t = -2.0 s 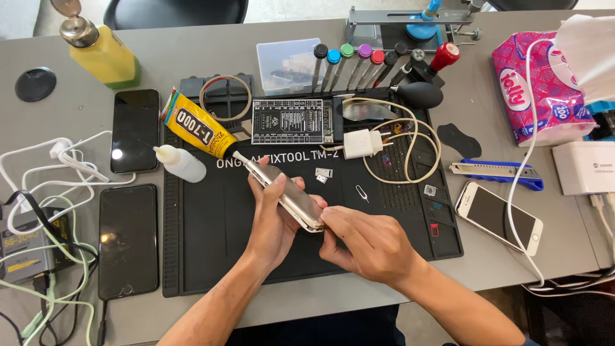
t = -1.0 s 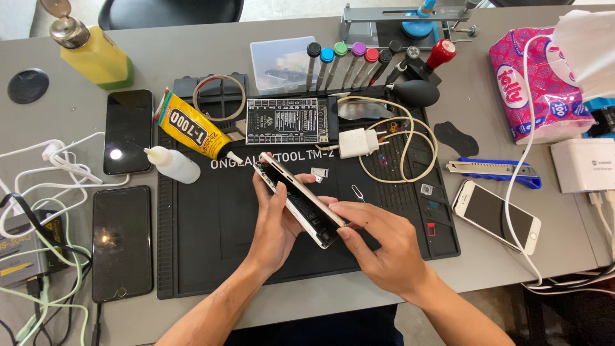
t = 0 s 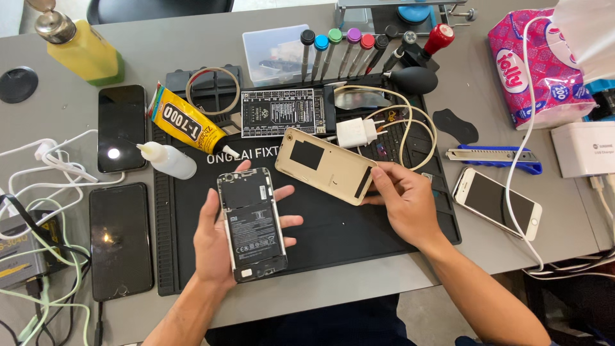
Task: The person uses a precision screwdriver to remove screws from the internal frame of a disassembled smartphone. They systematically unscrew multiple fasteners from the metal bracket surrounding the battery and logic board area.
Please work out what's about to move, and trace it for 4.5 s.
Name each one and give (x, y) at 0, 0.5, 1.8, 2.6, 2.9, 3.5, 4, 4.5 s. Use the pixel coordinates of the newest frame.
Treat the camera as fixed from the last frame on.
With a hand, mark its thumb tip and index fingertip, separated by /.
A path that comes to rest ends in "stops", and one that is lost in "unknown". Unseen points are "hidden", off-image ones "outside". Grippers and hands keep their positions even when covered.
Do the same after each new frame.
smartphone body with exposed battery: (252, 224) (231, 218) (292, 225) (296, 204) (297, 205) (262, 191) (257, 198) (285, 206)
gold phone back cover: (325, 166) (299, 171) (282, 164) (282, 164) (282, 164) (290, 163) (281, 158) (278, 159)
black precision screwdriver with silver cap: (398, 54) (398, 54) (398, 54) (395, 49) (400, 44) (333, 183) (335, 190) (326, 224)
left hand: (214, 189)/(247, 159) (182, 190)/(224, 159) (296, 197)/(298, 174) (255, 179)/(300, 169) (255, 179)/(300, 168) (198, 199)/(255, 152) (200, 209)/(244, 159) (250, 224)/(288, 179)
right hand: (376, 170)/(361, 169) (344, 159)/(333, 169) (402, 145)/(403, 127) (382, 64)/(392, 63) (386, 55)/(393, 56) (330, 191)/(320, 169) (320, 176)/(319, 172) (307, 247)/(324, 198)

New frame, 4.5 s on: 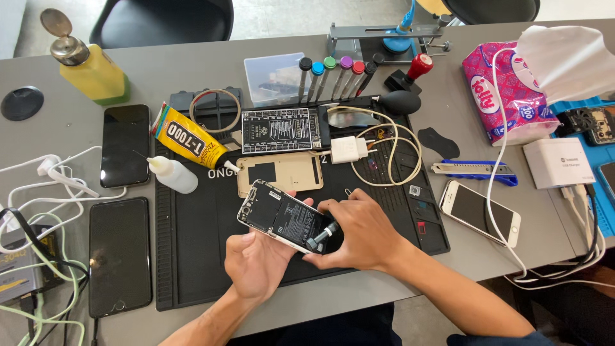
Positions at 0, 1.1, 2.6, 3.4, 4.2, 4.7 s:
smartphone body with exposed battery: (285, 218) (306, 232) stops
black precision screwdriver with silver cap: (325, 235) (371, 179) (300, 200) (294, 202) (298, 199) (294, 208)
left hand: (254, 234)/(288, 192) (286, 263)/(278, 216) (276, 265)/(272, 220) stops
right hand: (306, 259)/(321, 211) (368, 194)/(359, 188) (299, 218)/(291, 196) (298, 215)/(284, 192) (297, 213)/(294, 178) (298, 219)/(282, 195)

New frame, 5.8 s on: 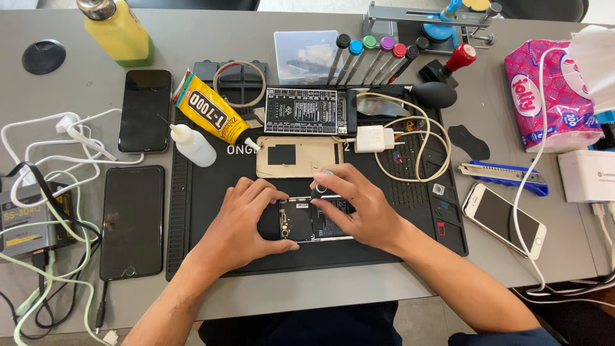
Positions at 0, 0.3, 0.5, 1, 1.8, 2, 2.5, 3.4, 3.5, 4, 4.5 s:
right hand: (318, 201)/(311, 172) (318, 200)/(308, 173) (319, 202)/(310, 173) (319, 199)/(315, 166) (320, 202)/(309, 179) (321, 204)/(312, 182) (318, 199)/(310, 169) (321, 200)/(312, 169) (325, 195)/(327, 159) (322, 197)/(322, 161) (315, 209)/(300, 194)

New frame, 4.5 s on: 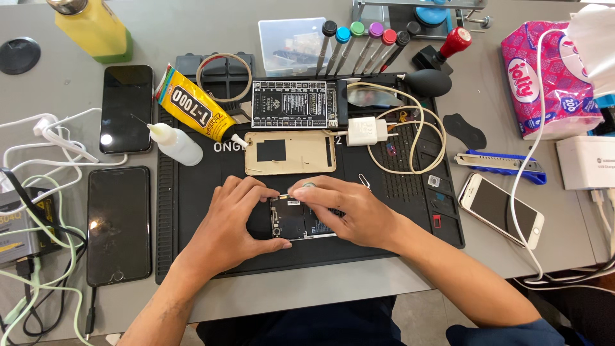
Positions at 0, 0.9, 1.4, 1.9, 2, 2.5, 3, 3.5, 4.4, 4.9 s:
black precision screwdriver with silver cap: (306, 194) (313, 181) (311, 179) (299, 188) (293, 192) (293, 184) (292, 179) (294, 176) (296, 186) (298, 182)
right hand: (306, 206)/(289, 193) (308, 196)/(308, 158) (305, 194)/(316, 155) (293, 209)/(285, 184) (290, 205)/(278, 194) (290, 196)/(280, 171) (290, 194)/(276, 166) (288, 192)/(281, 155) (295, 201)/(284, 177) (291, 203)/(288, 167)

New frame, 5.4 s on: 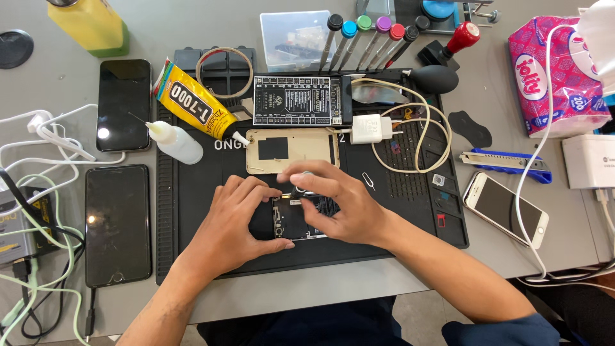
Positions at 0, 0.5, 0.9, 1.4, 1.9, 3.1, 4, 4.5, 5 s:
black precision screwdriver with silver cap: (301, 187) (304, 186) (302, 183) (299, 185) (299, 186) (301, 184) (309, 171) (304, 187) (301, 186)
right hand: (294, 200)/(285, 177) (296, 200)/(291, 174) (295, 196)/(290, 166) (296, 200)/(284, 175) (296, 200)/(284, 170) (302, 199)/(287, 169) (308, 186)/(315, 140) (296, 200)/(289, 177) (295, 200)/(288, 171)

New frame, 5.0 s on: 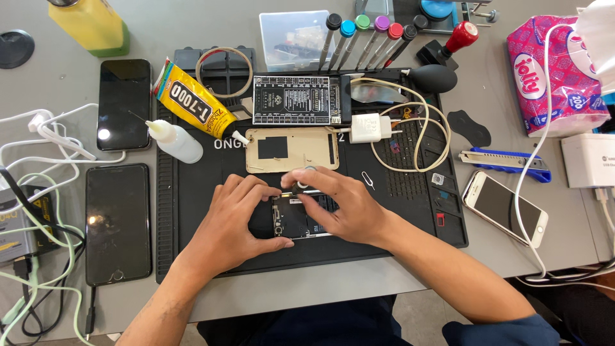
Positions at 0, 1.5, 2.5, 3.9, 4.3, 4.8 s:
black precision screwdriver with silver cap: (301, 185) (320, 158) (297, 179) (276, 192) (273, 185) (276, 180)
left hand: (284, 244)/(280, 197) (291, 208)/(290, 192) (248, 189)/(250, 189) (280, 238)/(266, 211) (278, 236)/(270, 209) (276, 235)/(271, 207)
right hand: (295, 198)/(287, 170) (309, 175)/(336, 119) (290, 191)/(297, 156) (271, 203)/(255, 183) (281, 196)/(256, 177) (279, 193)/(261, 162)

